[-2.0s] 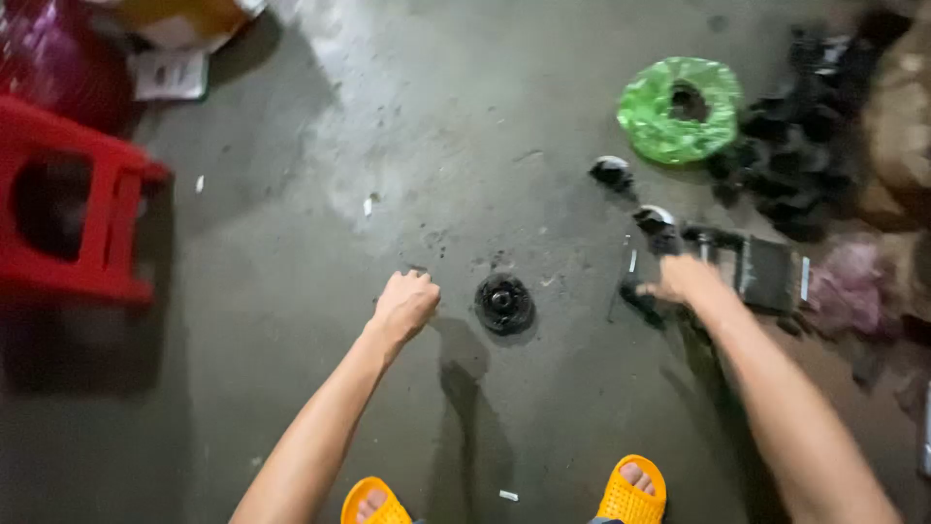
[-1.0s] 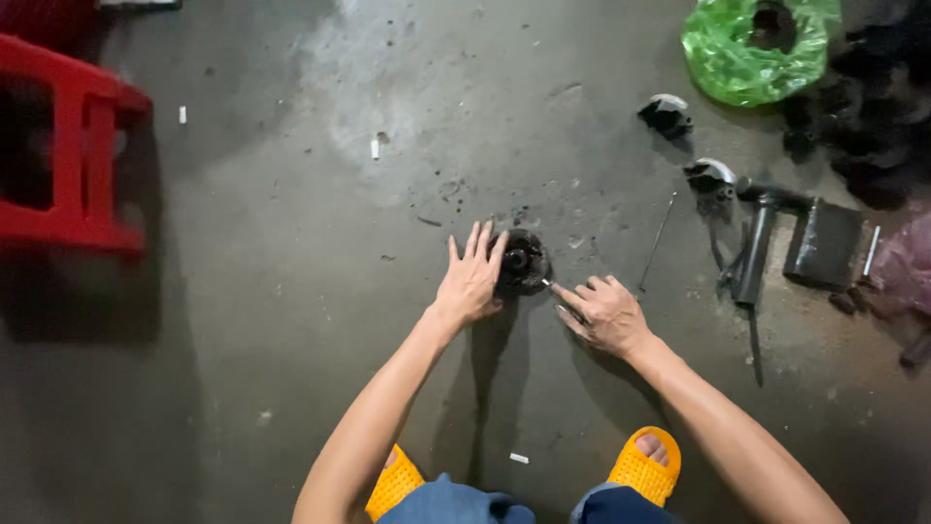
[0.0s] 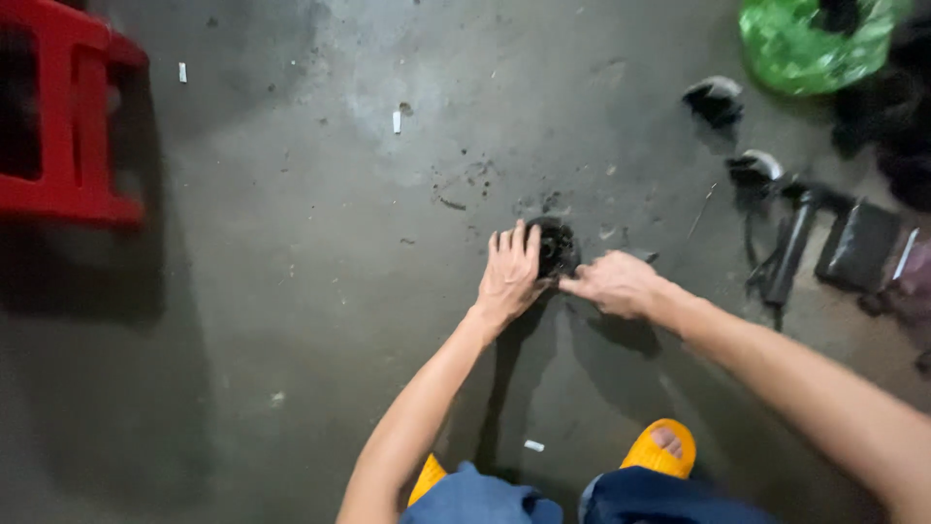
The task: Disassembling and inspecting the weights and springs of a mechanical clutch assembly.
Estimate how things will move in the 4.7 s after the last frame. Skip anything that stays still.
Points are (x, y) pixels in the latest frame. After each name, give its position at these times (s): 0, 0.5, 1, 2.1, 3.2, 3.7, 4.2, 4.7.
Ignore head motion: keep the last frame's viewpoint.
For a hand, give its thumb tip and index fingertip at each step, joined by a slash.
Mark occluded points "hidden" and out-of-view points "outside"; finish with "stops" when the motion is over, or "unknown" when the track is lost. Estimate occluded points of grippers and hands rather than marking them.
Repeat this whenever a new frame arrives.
black-handled pick tool: (599, 277) (591, 292) (620, 250) (599, 297) (593, 288) (600, 289) hidden hidden
left hand: (550, 286)/(533, 226) (558, 279)/(539, 224) (551, 297)/(555, 287) (536, 288)/(537, 214) (556, 286)/(545, 234) (547, 282)/(550, 263) (509, 258)/(513, 244) (505, 225)/(502, 199)
right hand: (593, 298)/(568, 285) (579, 272)/(575, 272) (620, 266)/(623, 262) (591, 310)/(581, 284) (588, 303)/(566, 290) (585, 286)/(586, 279) (607, 291)/(606, 288) (608, 290)/(606, 289)

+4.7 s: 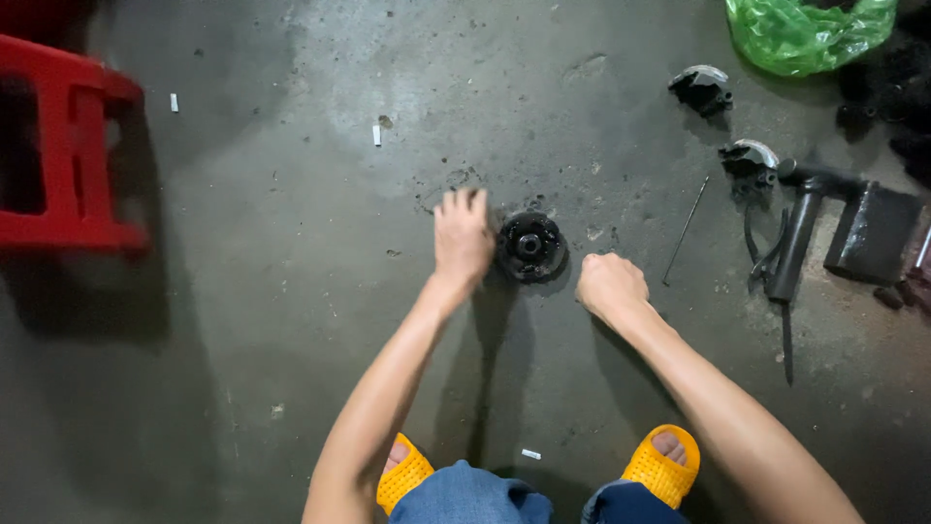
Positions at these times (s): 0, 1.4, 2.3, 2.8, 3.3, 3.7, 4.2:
round black clutch base plate: (531, 246) (538, 253) (555, 258) (575, 248) (575, 248) (536, 236) (520, 255)
black-handled pick tool: hidden (603, 278) (618, 281) (712, 278) (686, 299) stops
T-shaped metal hammer: (800, 226) (800, 226) (800, 226) (800, 226) (772, 202) (803, 212) (548, 266)
dark ring of clutch weights: (531, 246) (539, 253) (557, 258) (575, 248) (575, 248) (537, 236) (519, 254)
left hand: (486, 219)/(481, 192) (542, 292)/(532, 229) (538, 280)/(542, 250) (523, 258)/(524, 246) (494, 260)/(470, 213) (537, 286)/(503, 210) (529, 284)/(498, 214)
right hand: (594, 281)/(593, 280) (582, 297)/(558, 281) (606, 281)/(610, 270) (690, 273)/(721, 253) (754, 217)/(783, 206) (769, 231)/(782, 229) (551, 289)/(557, 246)

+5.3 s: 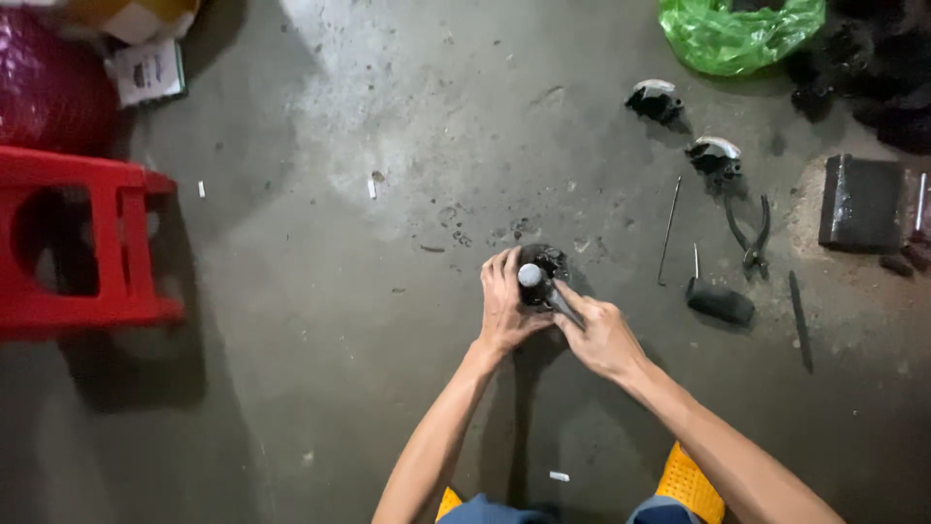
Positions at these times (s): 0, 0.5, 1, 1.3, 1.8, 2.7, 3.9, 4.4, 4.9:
round black clutch base plate: (538, 277) (528, 282) (516, 284) (513, 285) (516, 284) (513, 284) (499, 276) (484, 277) (493, 280)
T-shaped metal hammer: (550, 294) (614, 242) (598, 215) stops
dark ring of clutch weights: (540, 274) (506, 204) stops
curved silver-edged clutch shoe: hidden hidden hidden hidden hidden hidden (573, 215) (530, 303) (525, 295)
left hand: (557, 310)/(515, 245) (515, 229)/(473, 187) (511, 302)/(512, 280) (510, 303)/(509, 284) (513, 302)/(515, 279) (511, 305)/(515, 277) (514, 295)/(502, 269) (508, 309)/(510, 293) (489, 288)/(486, 286)
right hand: (559, 319)/(558, 280) (609, 262)/(622, 222) (535, 280)/(538, 272) (530, 319)/(526, 308) (538, 312)/(535, 290) (533, 301)/(534, 286) (564, 223)/(562, 193) (538, 302)/(541, 301) (523, 306)/(517, 281)

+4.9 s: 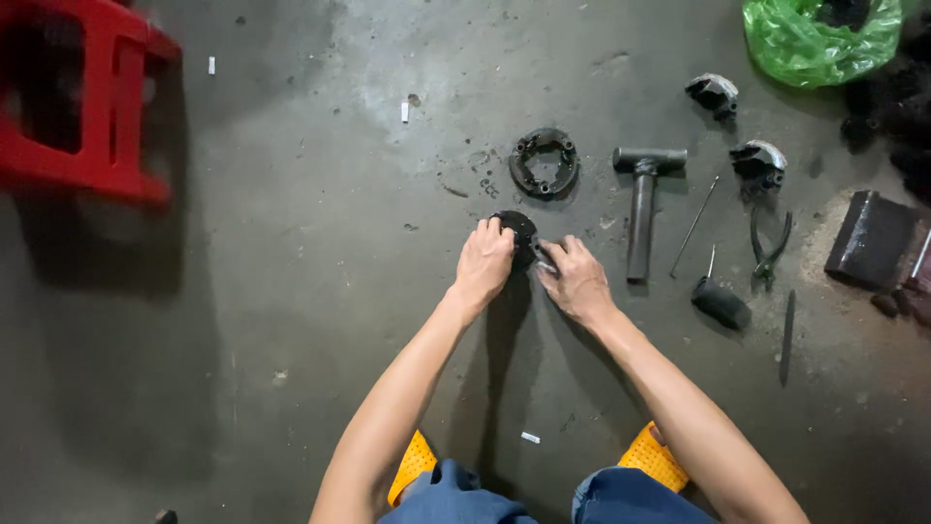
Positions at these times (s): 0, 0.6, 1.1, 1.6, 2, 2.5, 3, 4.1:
curved silver-edged clutch shoe: (544, 259) (534, 285) (534, 285) (534, 285) (534, 285) (534, 285) (534, 285) (459, 247)
curved silver-edged clutch shoe: (711, 95) (711, 95) (716, 93) (554, 254) (564, 239) (538, 248) (551, 291) (550, 279)
curved silver-edged clutch shoe: (716, 92) (716, 92) (716, 92) (716, 92) (716, 92) (716, 92) (710, 95) (576, 242)
left hand: (506, 244)/(504, 242) (512, 263)/(521, 235) (511, 257)/(520, 230) (534, 260)/(538, 263) (515, 246)/(516, 203) (513, 244)/(505, 232) (508, 267)/(520, 239) (522, 251)/(534, 214)
right hand: (541, 269)/(542, 242) (635, 190)/(649, 174) (706, 105)/(724, 85) (569, 254)/(562, 233) (550, 251)/(557, 222) (535, 262)/(542, 235) (701, 111)/(733, 72) (566, 256)/(567, 232)

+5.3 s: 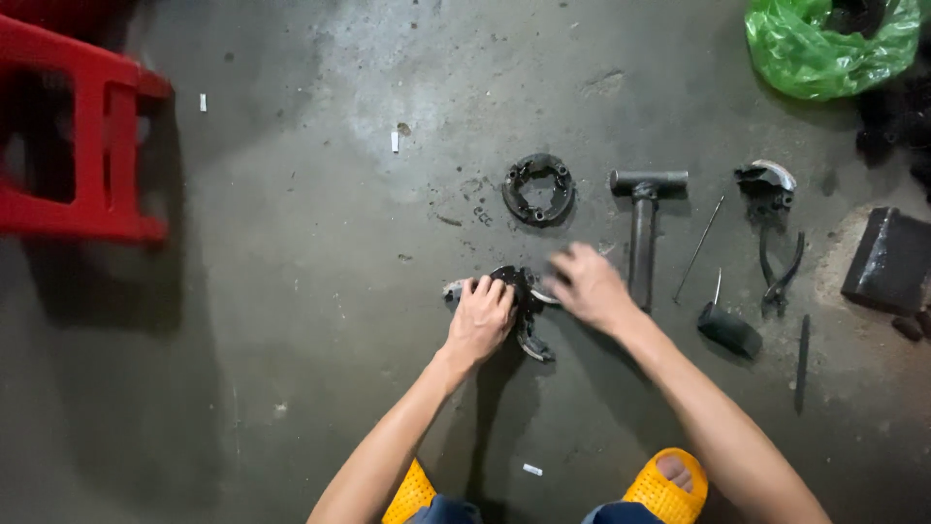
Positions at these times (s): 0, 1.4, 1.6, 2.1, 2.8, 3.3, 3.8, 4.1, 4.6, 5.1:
dark ring of clutch weights: (538, 189) (537, 191) (532, 196) (537, 196) (552, 212) (548, 237) (544, 248) (545, 257) (543, 284) (534, 256)
left hand: (514, 313)/(512, 289) (479, 193)/(477, 188) (516, 185)/(499, 189) (492, 188)/(492, 180) (466, 220)/(465, 214) (514, 243)/(513, 221) (505, 248)/(509, 229) (496, 266)/(512, 246) (519, 269)/(530, 245) (514, 247)/(509, 231)
right hand: (551, 284)/(549, 254) (529, 217)/(533, 202) (534, 224)/(540, 216) (504, 245)/(506, 234) (568, 205)/(582, 182) (578, 229)/(580, 211) (577, 257)/(578, 232) (578, 272)/(576, 254) (568, 267)/(551, 258) (563, 261)/(560, 239)

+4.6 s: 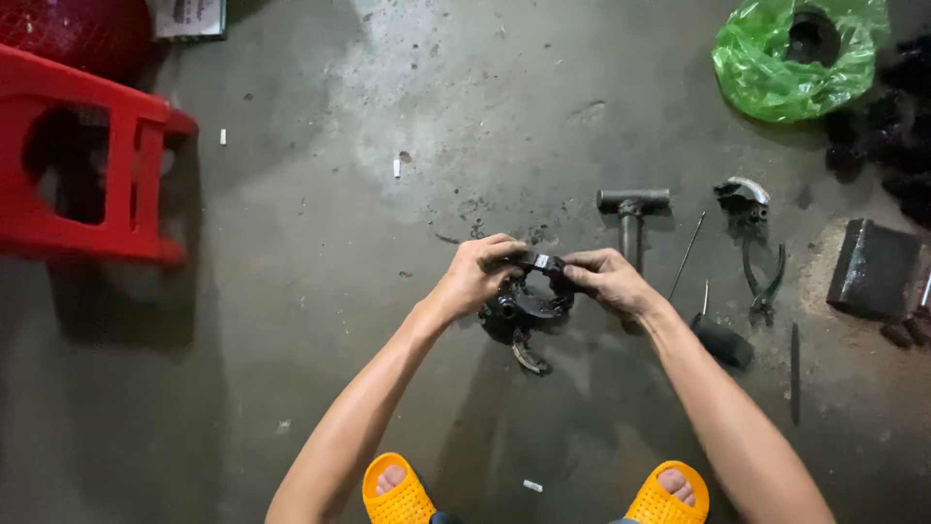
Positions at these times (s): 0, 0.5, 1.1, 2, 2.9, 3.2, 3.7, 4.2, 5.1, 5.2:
dark ring of clutch weights: (540, 284) (533, 264) (523, 251) (550, 246) (542, 254) (550, 254) (527, 249) (530, 238) (522, 238) (521, 240)
left hand: (517, 271)/(527, 248) (514, 255)/(510, 240) (519, 254)/(519, 245) (537, 256)/(531, 239) (526, 256)/(518, 261) (540, 255)/(544, 269) (523, 259)/(513, 257) (518, 247)/(518, 240) (521, 255)/(513, 246) (519, 258)/(509, 246)
right hand: (566, 272)/(551, 266) (563, 269)/(560, 250) (578, 234)/(580, 241) (566, 278)/(571, 233) (560, 256)/(559, 241) (571, 255)/(570, 241) (593, 242)/(595, 243) (544, 265)/(541, 264) (546, 264)/(536, 257) (543, 268)/(533, 255)

